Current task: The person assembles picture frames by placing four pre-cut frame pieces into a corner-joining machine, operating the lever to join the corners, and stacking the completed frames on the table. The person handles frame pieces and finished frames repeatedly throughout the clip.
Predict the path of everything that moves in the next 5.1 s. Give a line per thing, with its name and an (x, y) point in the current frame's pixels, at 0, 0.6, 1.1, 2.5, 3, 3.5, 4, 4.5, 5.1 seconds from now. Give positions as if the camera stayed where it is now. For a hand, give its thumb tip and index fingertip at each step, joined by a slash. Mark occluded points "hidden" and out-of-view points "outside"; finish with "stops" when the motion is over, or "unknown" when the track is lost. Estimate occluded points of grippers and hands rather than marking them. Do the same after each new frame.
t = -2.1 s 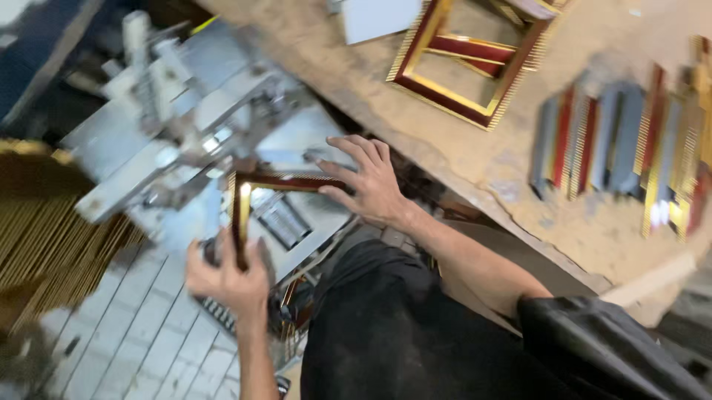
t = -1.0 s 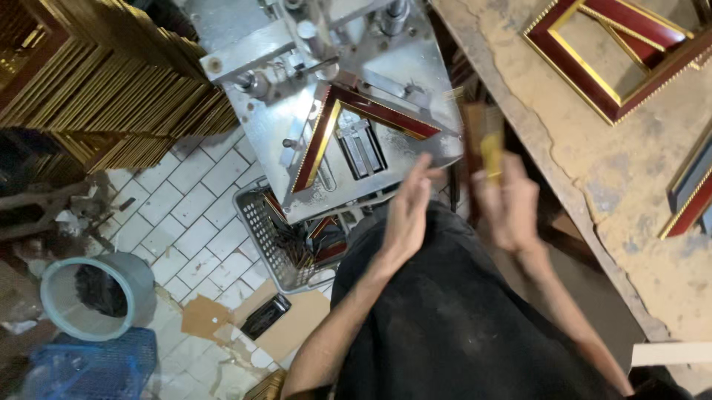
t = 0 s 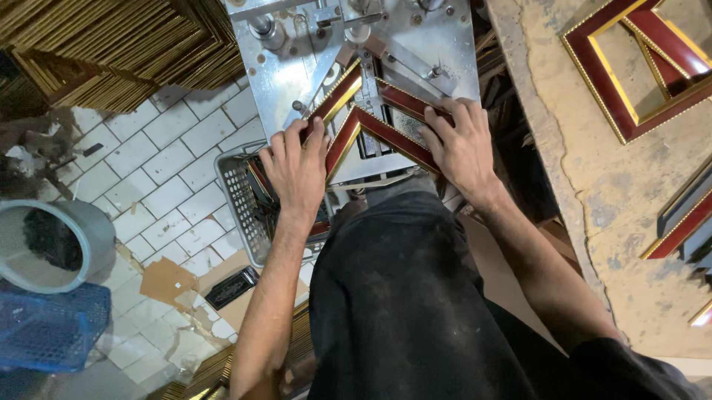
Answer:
red and gold picture frame: (367, 131) (366, 135) (386, 175) (390, 177) (377, 128) (373, 129) (522, 101) (623, 79) outside
red and gold frame strip: (334, 100) (335, 84) (358, 149) hidden hidden hidden hidden hidden hidden
red and gold frame strip: (414, 106) (391, 76) (400, 106) hidden hidden hidden hidden hidden hidden
left hand: (326, 135)/(317, 118) (336, 110)/(325, 93) (340, 159)/(325, 146) (345, 161)/(319, 145) (343, 109)/(329, 117) (341, 119)/(324, 106) (347, 147)/(314, 123) (338, 146)/(310, 127) (342, 150)/(326, 135)
right hand: (426, 132)/(429, 112) (396, 96)/(402, 76) (421, 130)/(416, 103) (424, 136)/(440, 139) (427, 98)/(441, 119) (417, 106)/(432, 117) (559, 159)/(609, 143) (536, 126)/(587, 89) (606, 122)/(634, 117)

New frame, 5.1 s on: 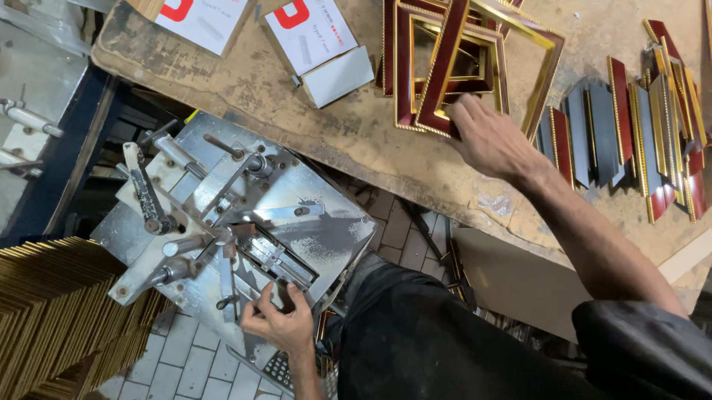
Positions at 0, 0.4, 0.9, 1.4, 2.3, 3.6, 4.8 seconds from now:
red and gold picture frame: (489, 72) (457, 62) (496, 71) hidden hidden hidden hidden
stack of red and gold picture frames: (443, 61) (443, 61) (447, 75) (457, 34) (453, 232) (431, 73) outside
left hand: (290, 287)/(270, 287) (290, 289)/(270, 288) (291, 289)/(273, 290) (292, 288)/(275, 288) (362, 233)/(385, 213) (385, 104)/(368, 89) outside
right hand: (443, 140)/(458, 122) (434, 129)/(429, 103) (530, 152)/(534, 147) (464, 60)/(448, 23) (513, 262)/(482, 192) (493, 109)/(486, 86) outside

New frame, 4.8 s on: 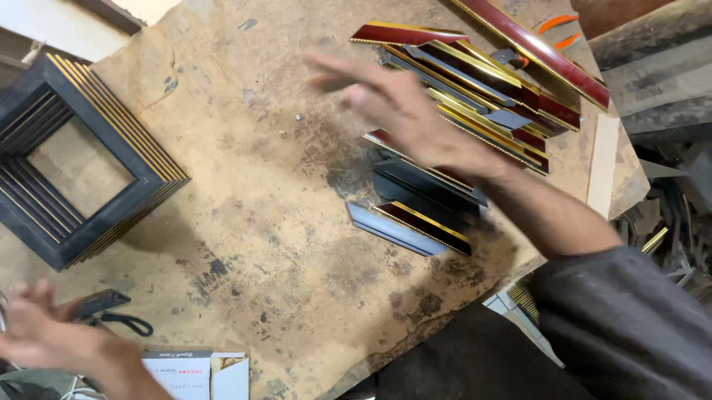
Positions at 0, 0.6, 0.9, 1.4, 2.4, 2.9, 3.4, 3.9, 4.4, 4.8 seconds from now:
red and gold frame strip: (392, 230) (370, 237) (366, 257) outside outside outside hidden hidden hidden hidden
red and gold frame strip: hidden hidden (419, 114) (386, 280) outside outside hidden hidden hidden hidden
red and gold frame strip: hidden hidden hidden hidden hidden hidden hidden hidden (349, 319) outside
red and gold frame strip: hidden hidden hidden hidden hidden hidden hidden (355, 232) (357, 329) outside
pile of frame strips: (467, 128) (424, 170) (409, 163) (396, 132) stops
left hand: (49, 312)/(23, 304) (404, 265)/(399, 237) (386, 271)/(387, 262) outside outside outside outside outside outside outside
right hand: (358, 97)/(323, 55) (413, 160)/(415, 121) (423, 127)/(430, 115) (397, 284)/(373, 276) outside outside outside (362, 242)/(363, 215) (369, 338)/(358, 325) outside

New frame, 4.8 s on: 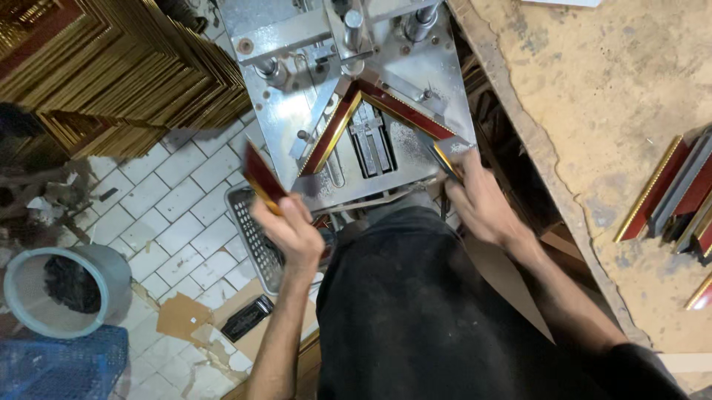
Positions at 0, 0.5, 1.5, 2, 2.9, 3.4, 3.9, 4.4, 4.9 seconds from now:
red and gold picture frame: (365, 106) (358, 154) (367, 156) (379, 191) (387, 192) (384, 160) (375, 152) (416, 178) (647, 75)
red and gold frame strip: (267, 183) (264, 165) (334, 112) (341, 163) hidden hidden hidden hidden hidden
red and gold frame strip: (443, 161) (388, 167) (391, 102) (403, 130) hidden hidden hidden hidden hidden
left hand: (298, 202)/(289, 193) (271, 177)/(249, 156) (340, 132)/(332, 124) (327, 180)/(320, 171) (336, 122)/(313, 103) (344, 172)/(324, 158) (337, 135)/(325, 128) (382, 180)/(350, 163) (333, 160)/(310, 149)
right hand: (447, 180)/(445, 159) (418, 184)/(402, 161) (394, 123)/(400, 107) (412, 146)/(405, 120) (360, 170)/(355, 153) (432, 138)/(444, 141) (414, 126)/(435, 142) (453, 198)/(469, 191) (643, 199)/(708, 204)

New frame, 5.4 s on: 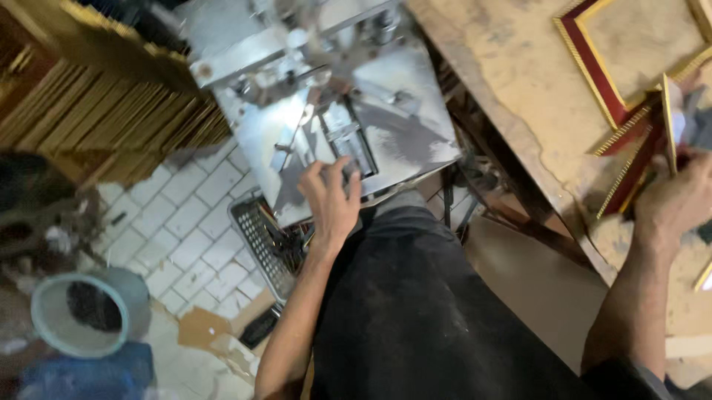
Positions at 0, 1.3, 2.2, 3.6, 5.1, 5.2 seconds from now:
red and gold picture frame: hidden hidden hidden (322, 120) (332, 108) (339, 145)
red and gold frame strip: (669, 122) (210, 179) (312, 116) hidden hidden hidden
red and gold frame strip: hidden (455, 153) (381, 123) hidden hidden hidden
red and gold frame strip: hidden hidden hidden hidden (369, 123) (373, 145)
left hand: (353, 178)/(341, 162) (248, 195)/(229, 178) (319, 139)/(308, 122) (283, 158)/(259, 143) (307, 174)/(293, 158) (309, 167)/(300, 155)
right hand: (680, 160)/(688, 164) (480, 162)/(489, 150) (391, 157)/(384, 123) (615, 125)/(692, 121) (391, 136)/(379, 116) (397, 156)/(386, 138)

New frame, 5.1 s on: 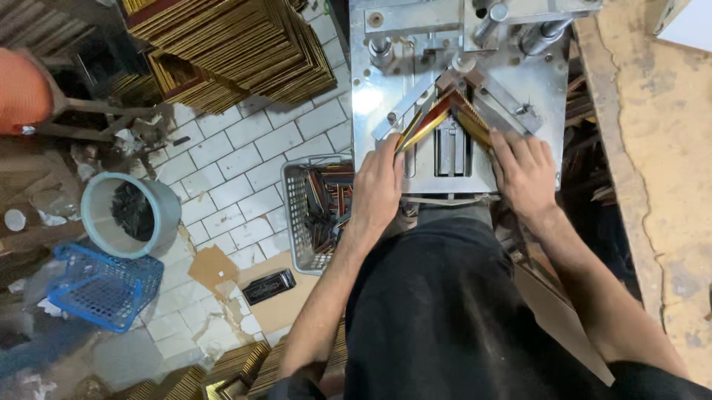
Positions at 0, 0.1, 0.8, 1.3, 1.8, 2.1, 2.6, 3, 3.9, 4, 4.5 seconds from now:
red and gold picture frame: (447, 106) (438, 142) (440, 164) (452, 177) (448, 154) (451, 152) (440, 207) (457, 158) (486, 182) (583, 160) outside
red and gold frame strip: (409, 128) (415, 129) (422, 113) (442, 147) hidden hidden hidden hidden hidden hidden hidden
red and gold frame strip: (476, 131) (470, 154) (481, 111) (448, 126) hidden hidden hidden hidden hidden hidden hidden
left hand: (400, 158)/(393, 139) (402, 153)/(398, 139) (421, 132)/(416, 114) (439, 186)/(447, 168) (420, 134)/(410, 122) (423, 128)/(416, 115) (410, 127)/(400, 106) (418, 151)/(405, 137) (432, 186)/(412, 163) (406, 162)/(388, 142) (385, 150)/(372, 139)
right hand: (492, 151)/(490, 128) (489, 173)/(487, 152) (478, 127)/(483, 111) (484, 153)/(473, 137) (482, 133)/(492, 119) (483, 128)/(493, 109) (442, 161)/(445, 144) (502, 145)/(522, 152) (519, 231)/(539, 225) (608, 229)/(628, 228) (700, 278)/outside

